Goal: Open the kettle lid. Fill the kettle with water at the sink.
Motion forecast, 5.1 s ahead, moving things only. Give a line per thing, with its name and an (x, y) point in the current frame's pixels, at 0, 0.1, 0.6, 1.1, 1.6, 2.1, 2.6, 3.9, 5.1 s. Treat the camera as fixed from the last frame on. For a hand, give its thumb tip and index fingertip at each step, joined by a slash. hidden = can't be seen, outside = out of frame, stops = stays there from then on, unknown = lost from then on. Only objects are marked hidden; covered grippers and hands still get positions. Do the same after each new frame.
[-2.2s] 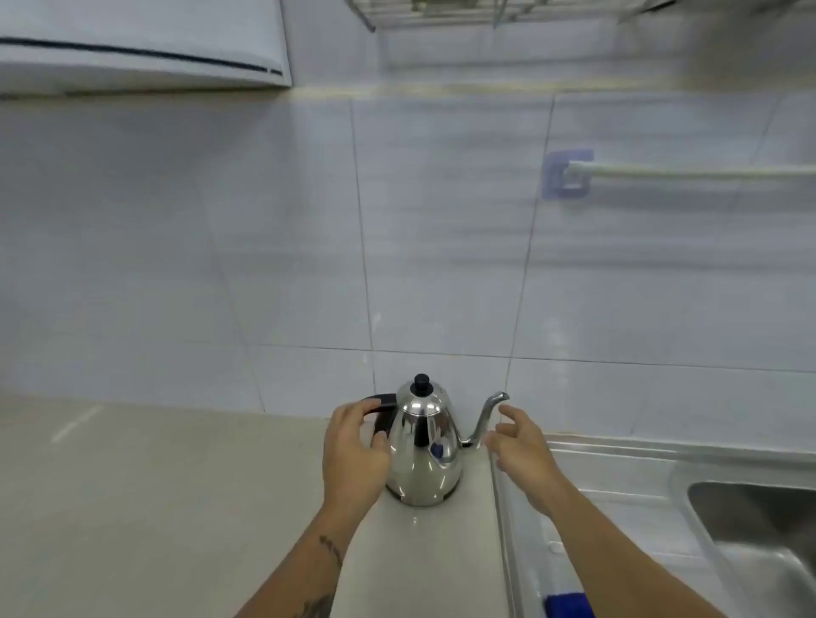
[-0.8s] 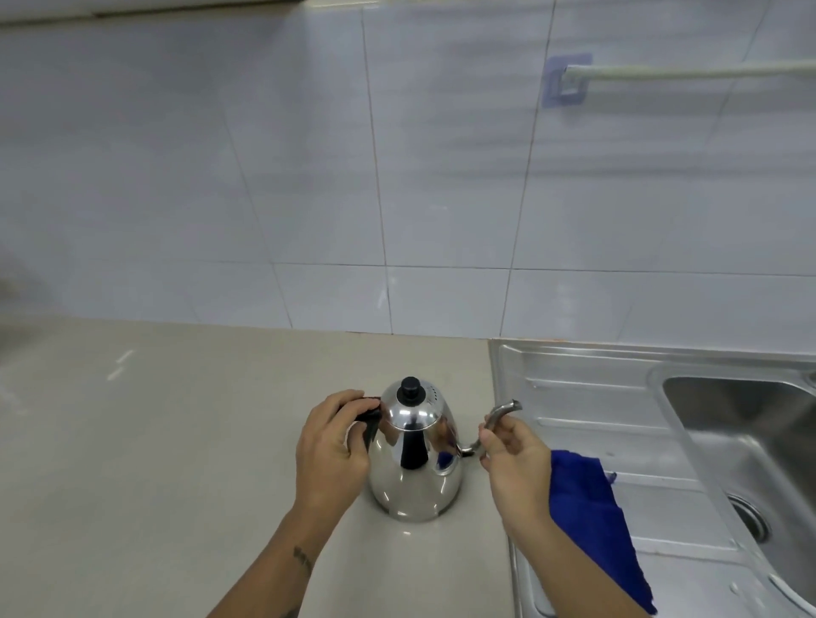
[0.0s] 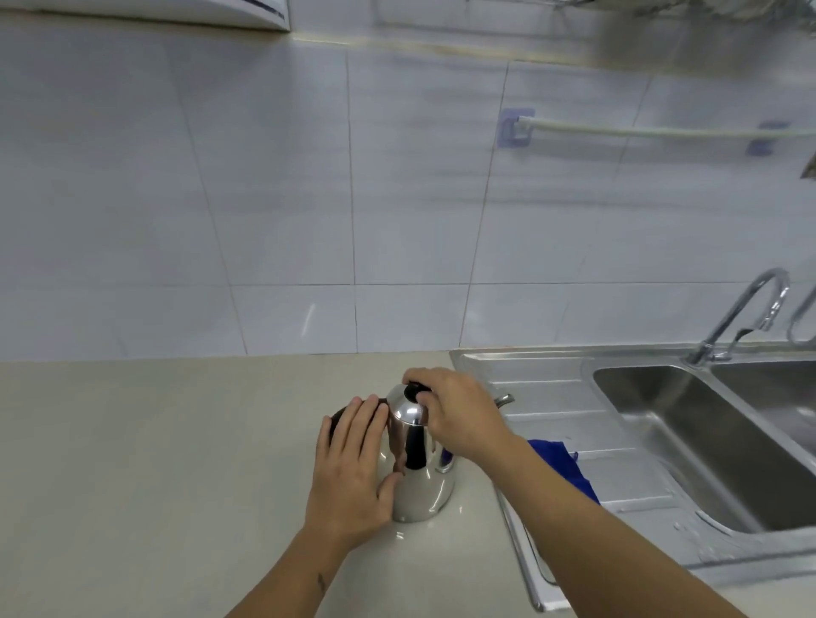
steel gooseneck kettle: (417, 468) (417, 468) (417, 468) (417, 468) (417, 468) (419, 422) (676, 445) outside outside
steel kettle lid with black knob: (412, 401) (413, 397) (449, 315) (440, 587) (447, 575) (447, 575) (447, 575) hidden hidden
chrome faucet lever: (738, 338) (738, 338) (738, 338) (738, 338) (738, 338) (738, 338) (738, 338) (738, 338) (797, 342)
left hand: (395, 476)/(382, 408) (397, 470)/(384, 406) (391, 444)/(396, 397) (377, 438)/(394, 393) (379, 436)/(398, 393) (365, 429)/(399, 392) (515, 392)/(559, 373) (800, 394)/outside (720, 381)/(740, 360)
right hand: (423, 394)/(402, 382) (428, 391)/(408, 386) (473, 312)/(450, 306) (456, 587)/(428, 552) (514, 453)/(511, 423) (488, 413)/(481, 408) (657, 425)/(652, 420) outside (786, 359)/(758, 350)

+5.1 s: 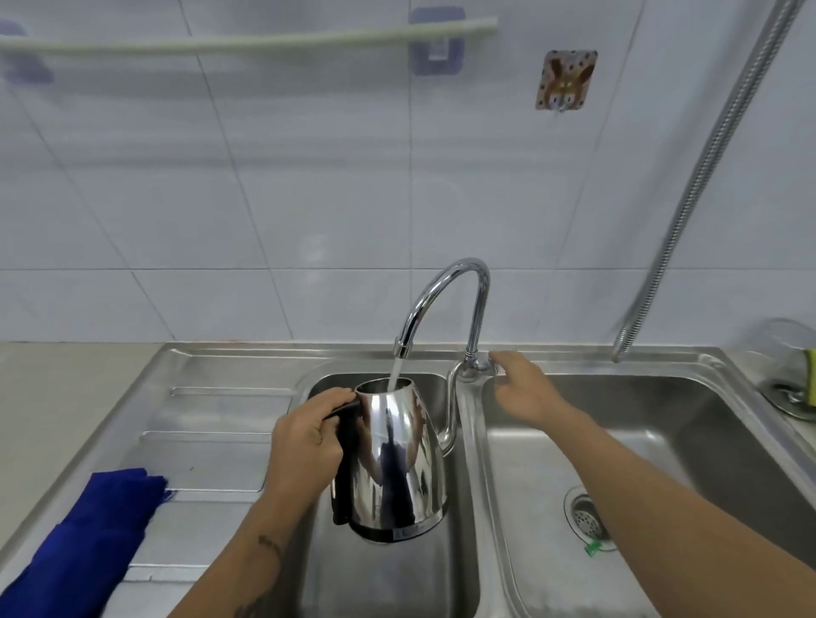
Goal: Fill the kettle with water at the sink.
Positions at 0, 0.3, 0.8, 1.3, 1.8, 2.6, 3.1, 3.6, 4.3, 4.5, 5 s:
steel gooseneck kettle: (394, 461) (365, 468) (398, 456) (413, 445) (392, 448) (397, 449) (394, 457) (396, 459) (392, 451) (395, 447) (385, 478)
chrome faucet lever: (493, 367) (482, 365) (482, 365) (482, 365) (482, 365) (482, 365) (482, 365) (482, 365) (487, 358) (494, 348) (498, 346)
left hand: (331, 420)/(358, 394) (297, 423)/(322, 398) (335, 410)/(360, 385) (357, 399)/(383, 379) (329, 412)/(356, 383) (339, 404)/(367, 380) (337, 413)/(362, 387) (340, 413)/(365, 391) (336, 410)/(360, 385) (340, 410)/(364, 385) (324, 433)/(352, 405)
right hand: (501, 387)/(485, 368) (485, 417)/(478, 368) (467, 432)/(450, 421) (472, 428)/(453, 415) (452, 426)/(431, 412) (494, 415)/(488, 372) (501, 438)/(488, 394) (509, 430)/(494, 402) (494, 359)/(487, 360) (504, 340)/(493, 345) (478, 428)/(465, 411)

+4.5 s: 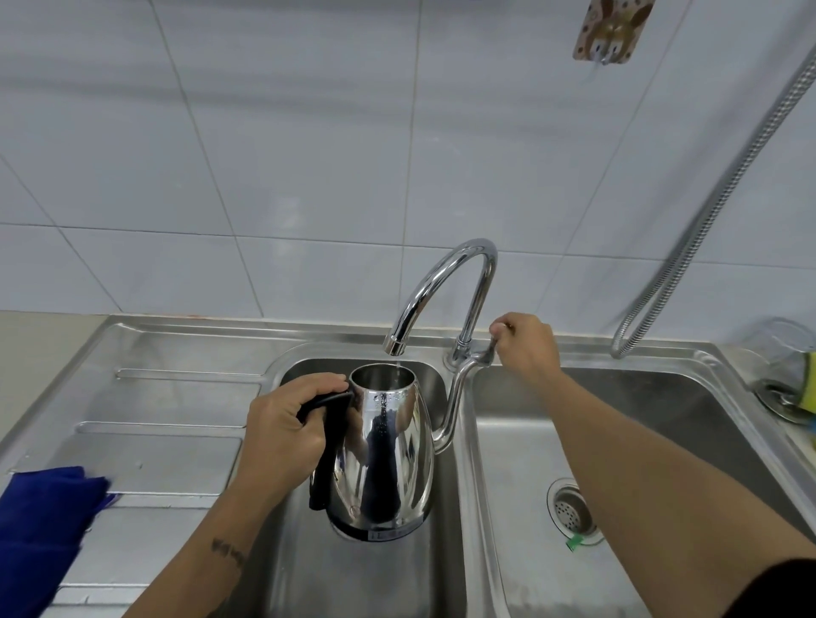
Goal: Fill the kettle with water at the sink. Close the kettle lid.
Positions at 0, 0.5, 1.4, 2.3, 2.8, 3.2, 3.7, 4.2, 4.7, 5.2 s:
steel gooseneck kettle: (381, 455) (371, 493) outside outside outside outside outside stops
left hand: (317, 410)/(347, 383) (298, 440)/(333, 412) outside/(98, 614) outside outside outside outside outside outside outside
right hand: (502, 332)/(489, 336) (474, 432)/(458, 411) (397, 530)/(374, 517) outside outside outside outside outside outside outside

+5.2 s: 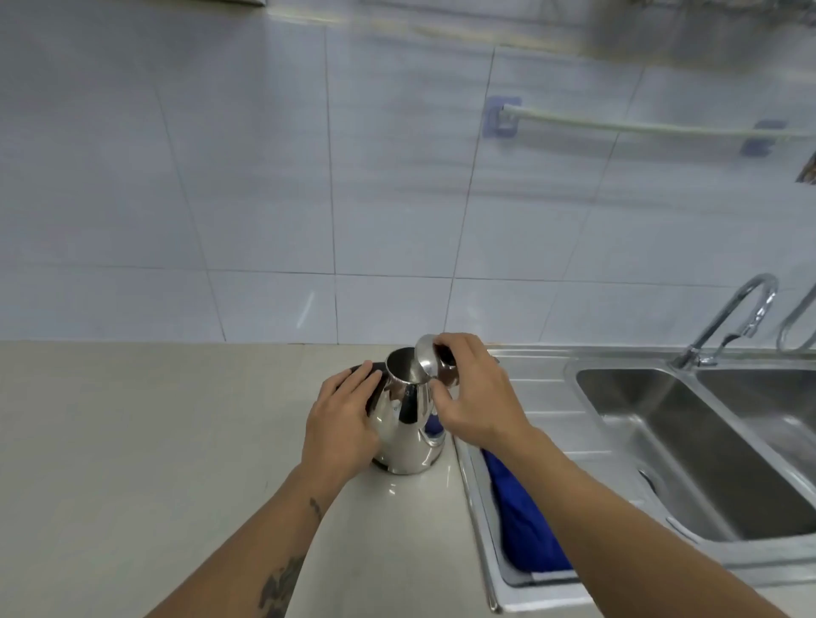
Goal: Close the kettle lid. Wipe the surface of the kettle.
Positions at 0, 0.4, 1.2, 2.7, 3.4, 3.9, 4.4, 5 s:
steel gooseneck kettle: (408, 422) (408, 422) (408, 422) (414, 423) (407, 414) (408, 412) (399, 407) (393, 416)
steel kettle lid with black knob: (431, 359) (404, 359) (408, 361) (419, 364) (414, 357) (413, 355) (406, 349) (400, 357)
blue cloth: (523, 520) (523, 520) (523, 520) (522, 477) (421, 434) (415, 455) (435, 426) (431, 415)
left hand: (363, 409)/(376, 370) (356, 405)/(377, 366) (355, 407)/(377, 370) (377, 408)/(414, 363) (396, 411)/(414, 371) (404, 408)/(406, 362) (420, 401)/(420, 360) (360, 411)/(386, 356)
right hand: (433, 382)/(432, 344) (408, 374)/(400, 342) (413, 375)/(395, 354) (531, 488)/(525, 465) (410, 471)/(454, 406) (416, 490)/(416, 423) (440, 459)/(435, 396) (441, 427)/(444, 370)

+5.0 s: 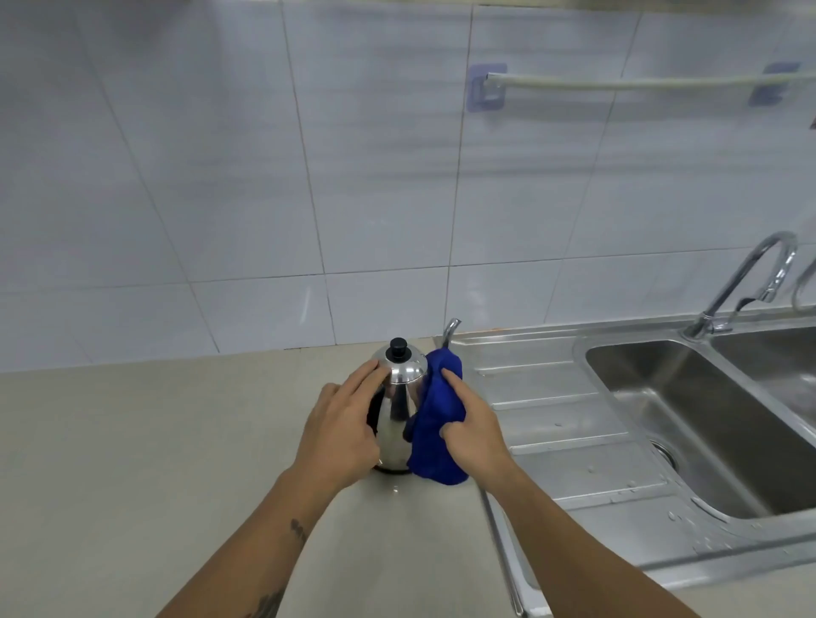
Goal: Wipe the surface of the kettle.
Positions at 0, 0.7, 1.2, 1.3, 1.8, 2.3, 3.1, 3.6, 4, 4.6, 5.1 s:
steel gooseneck kettle: (398, 422) (400, 413) (395, 414) (391, 414) (395, 430) (400, 427) (409, 424) (425, 423) (426, 426) (437, 427) (444, 420)
steel kettle lid with black knob: (399, 361) (397, 357) (396, 357) (395, 355) (397, 371) (400, 366) (410, 362) (430, 362) stops
blue cloth: (437, 418) (422, 383) (418, 406) (415, 388) (426, 390) (428, 396) (473, 444) (466, 455) (473, 445) (488, 439) (497, 412)
left hand: (361, 424)/(383, 362) (389, 402)/(384, 359) (364, 412)/(381, 357) (360, 409)/(379, 355) (341, 408)/(379, 360) (402, 402)/(385, 356) (412, 383)/(407, 342) (431, 380)/(434, 350) (428, 388)/(436, 352) (442, 386)/(441, 358) (446, 381)/(441, 349)
right hand: (449, 430)/(446, 369) (431, 422)/(433, 357) (422, 448)/(428, 377) (418, 438)/(424, 364) (437, 418)/(427, 353) (441, 428)/(434, 364) (484, 438)/(465, 400) (463, 486)/(467, 412) (469, 459)/(469, 398) (478, 447)/(466, 420) (484, 419)/(460, 381)

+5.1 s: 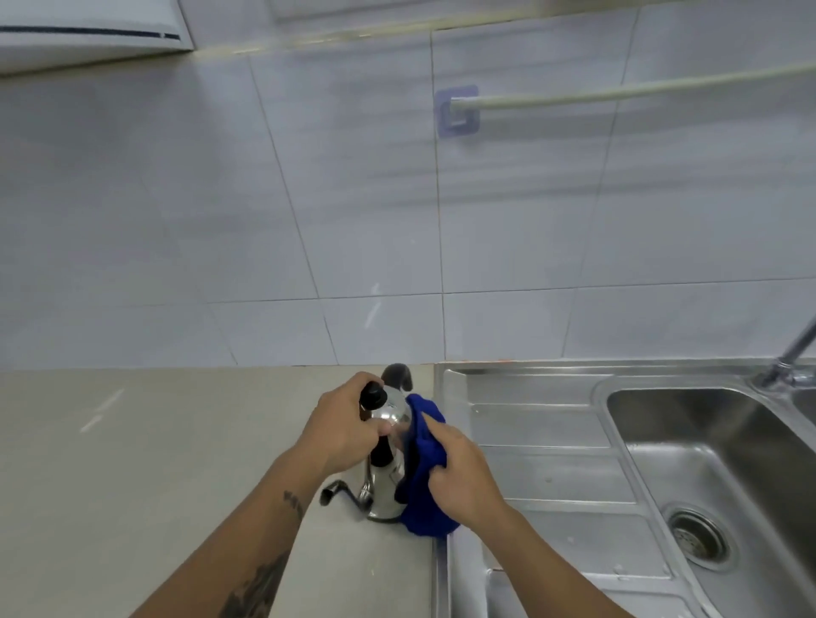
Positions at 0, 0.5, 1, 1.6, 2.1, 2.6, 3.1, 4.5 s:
steel gooseneck kettle: (381, 465) (385, 461) (383, 456) (381, 456) (382, 462) (378, 469) (365, 474) (363, 475)
blue cloth: (422, 468) (417, 454) (422, 460) (418, 453) (410, 454) (415, 459) (412, 459) (437, 537)
right hand: (437, 468)/(417, 422) (434, 458)/(416, 402) (433, 470)/(419, 419) (423, 462)/(419, 402) (423, 463)/(415, 398) (424, 459)/(419, 402) (420, 461)/(415, 409) (445, 507)/(431, 467)

